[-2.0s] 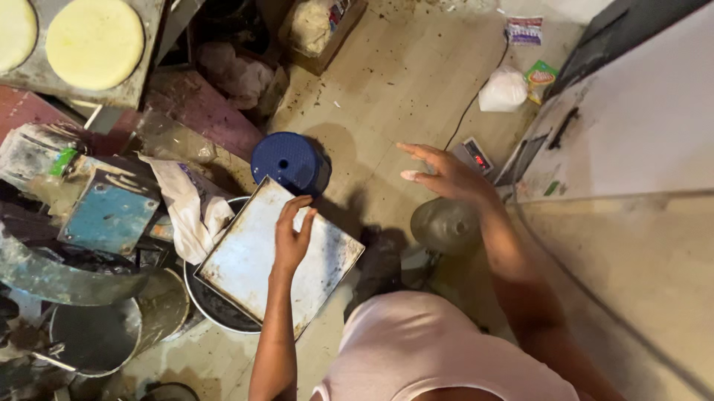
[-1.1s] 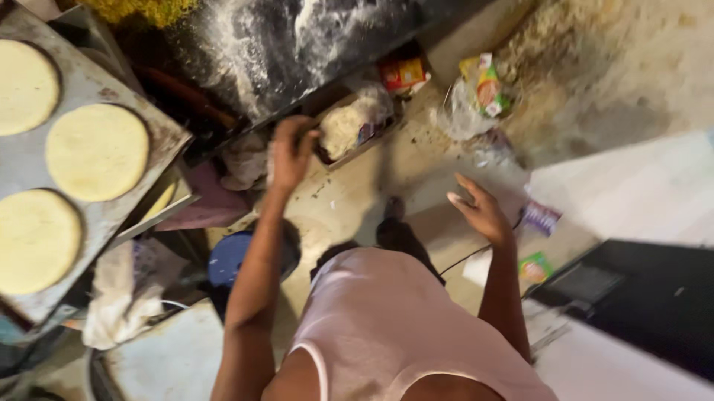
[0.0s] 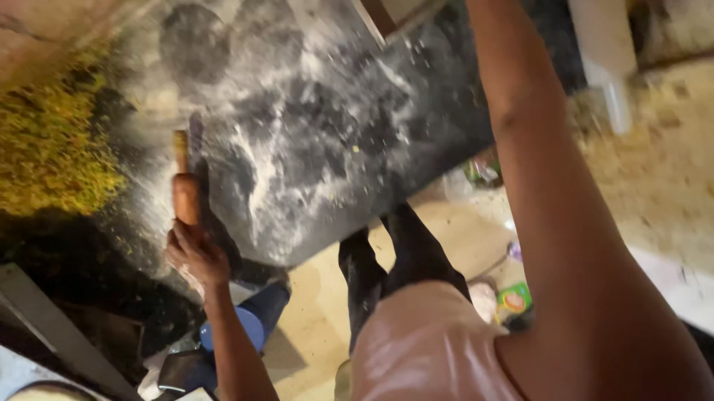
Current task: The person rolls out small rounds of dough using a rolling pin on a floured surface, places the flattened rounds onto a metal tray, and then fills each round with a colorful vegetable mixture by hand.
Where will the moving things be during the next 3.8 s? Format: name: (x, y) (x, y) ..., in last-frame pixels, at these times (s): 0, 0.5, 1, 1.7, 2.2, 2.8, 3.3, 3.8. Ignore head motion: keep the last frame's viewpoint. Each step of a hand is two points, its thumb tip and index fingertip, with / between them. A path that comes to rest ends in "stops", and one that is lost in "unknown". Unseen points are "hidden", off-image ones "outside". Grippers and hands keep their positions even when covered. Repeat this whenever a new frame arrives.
wooden rolling pin: (186, 203) (191, 190) (189, 207) (188, 211) (183, 224) (186, 228) (219, 221) (219, 189)
pale yellow dough round: hidden (349, 71) (259, 127) (266, 177) (258, 197) (247, 224) (224, 211) (224, 211)
left hand: (202, 228)/(169, 220) (210, 213)/(176, 205) (217, 216)/(178, 204) (225, 218)/(189, 204) (221, 222)/(182, 213) (227, 222)/(185, 216) (237, 214)/(211, 197) (197, 164)/(165, 144)

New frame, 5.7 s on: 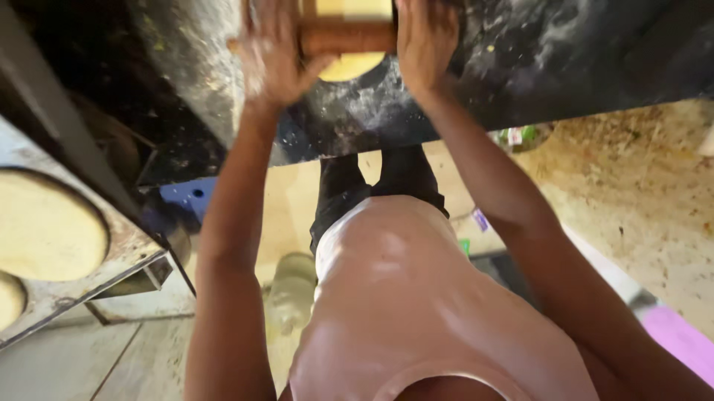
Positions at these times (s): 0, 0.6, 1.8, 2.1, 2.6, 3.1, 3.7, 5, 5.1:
wooden rolling pin: (337, 38) (340, 169) (316, 28) (324, 104) (319, 128) (315, 170) (310, 161) (359, 33) (361, 109)
pale yellow dough round: (346, 36) (322, 91) (313, 34) (324, 110) (321, 77) (346, 69) (332, 66) (351, 47) (351, 47)
left hand: (331, 53)/outside (321, 183)/(313, 154) (278, 19)/outside (301, 130)/(266, 74) (298, 145)/(279, 102) (293, 184)/(281, 157) (298, 173)/(279, 144) (348, 69)/(305, 8) (346, 133)/(313, 88)
right hand: (402, 3)/outside (318, 54)/(330, 40) outside (377, 89)/(377, 84) (337, 67)/(336, 48) (344, 60)/(334, 49) (302, 112)/(302, 57) (424, 10)/(428, 6) (415, 91)/(417, 85)

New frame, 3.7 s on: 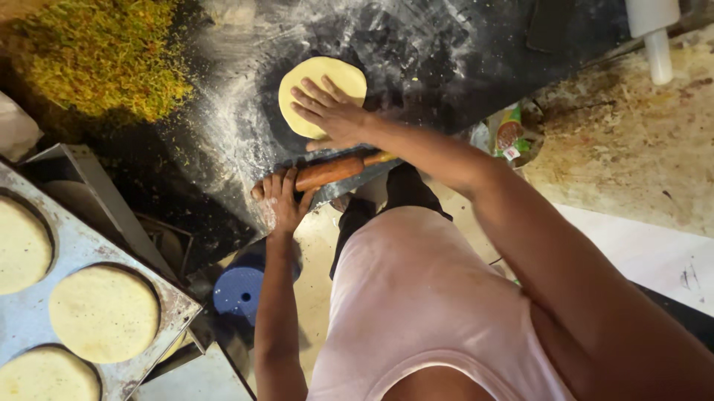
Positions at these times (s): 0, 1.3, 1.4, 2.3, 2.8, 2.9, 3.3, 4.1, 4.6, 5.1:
wooden rolling pin: (324, 175) (333, 61) (352, 118) (361, 171) (320, 74) (314, 62) (326, 86) (309, 109) (243, 140) (215, 152)
pale yellow dough round: (322, 97) (334, 78) (334, 78) (319, 95) (327, 101) stops
left hand: (317, 188)/(294, 167) (332, 90)/(288, 57) (346, 141)/(310, 113) (342, 188)/(325, 165) (297, 85)/(275, 74) (274, 45)/(241, 28) (311, 102)/(279, 72) (270, 119)/(253, 117) (292, 170)/(253, 158) (299, 154)/(261, 145)
right hand: (307, 137)/(296, 94) (378, 27)/(381, 23) (390, 89)/(391, 84) (336, 66)/(339, 52) (354, 26)/(358, 24) unknown

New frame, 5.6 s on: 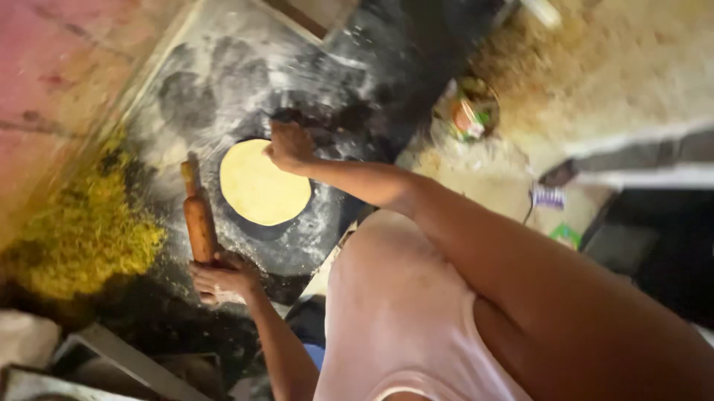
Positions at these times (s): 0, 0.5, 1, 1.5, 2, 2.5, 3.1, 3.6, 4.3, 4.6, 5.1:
wooden rolling pin: (200, 232) (196, 231) (187, 229) (186, 223) (178, 213) (174, 204) (183, 212) (183, 208) (253, 176) (246, 165) (285, 197)
pale yellow dough round: (264, 183) (259, 192) (227, 35) (235, 29) stops
pale yellow dough round: hidden hidden hidden hidden hidden outside (215, 129) (249, 172) (247, 180) stops
left hand: (214, 255)/(187, 265) (210, 253)/(183, 264) (201, 249)/(174, 261) (200, 239)/(174, 253) (193, 231)/(167, 245) (189, 221)/(158, 235) (198, 231)/(169, 243) (203, 228)/(174, 238) (265, 189)/(237, 190) (226, 173)/(211, 158) (290, 212)/(264, 213)
right hand: (269, 152)/(274, 129) (247, 170)/(241, 175) (257, 83)/(258, 78) (266, 77)/(275, 27) unknown

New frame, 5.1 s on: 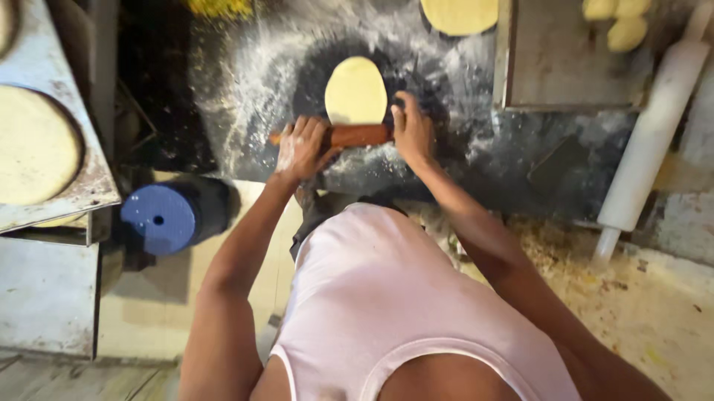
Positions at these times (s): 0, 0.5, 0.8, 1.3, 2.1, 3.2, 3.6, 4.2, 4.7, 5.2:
wooden rolling pin: (348, 136) (260, 107) (258, 103) (337, 110) (335, 118) (357, 90) (347, 102) (338, 143) (351, 95) (360, 68)
pale yellow dough round: (356, 94) (342, 116) (334, 99) (346, 78) (346, 78) (346, 78) (346, 78) (334, 73) (352, 63) (352, 63)
left hand: (339, 147)/(323, 124) (264, 134)/(235, 126) (262, 126)/(234, 121) (325, 119)/(311, 90) (321, 131)/(310, 106) (339, 89)/(326, 59) (331, 109)/(309, 73) (319, 153)/(312, 124) (334, 111)/(314, 86) (332, 63)/(323, 30)
right hand: (396, 103)/(401, 91) (345, 102)/(348, 93) (361, 89)/(368, 84) (385, 83)/(383, 78) (381, 104)/(387, 89) unknown

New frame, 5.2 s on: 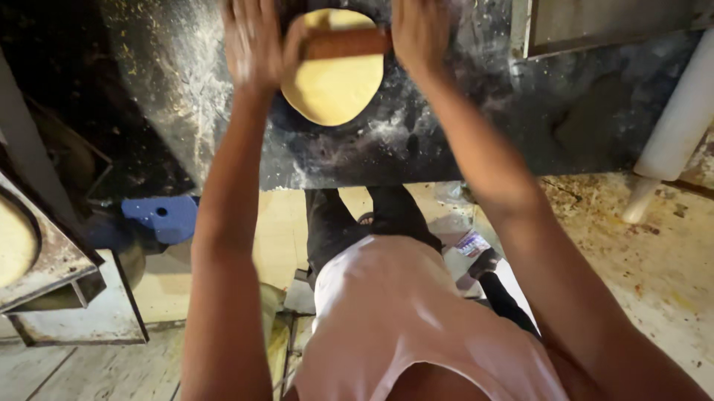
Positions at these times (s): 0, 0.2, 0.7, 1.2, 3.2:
wooden rolling pin: (337, 45) (333, 107) (336, 154) (334, 155) outside
pale yellow dough round: (331, 67) (331, 67) (324, 65) (304, 64) (295, 19)
left hand: (301, 45)/(280, 3) (314, 127)/(282, 92) (308, 170)/(292, 145) (308, 171)/(291, 143) (234, 3)/outside

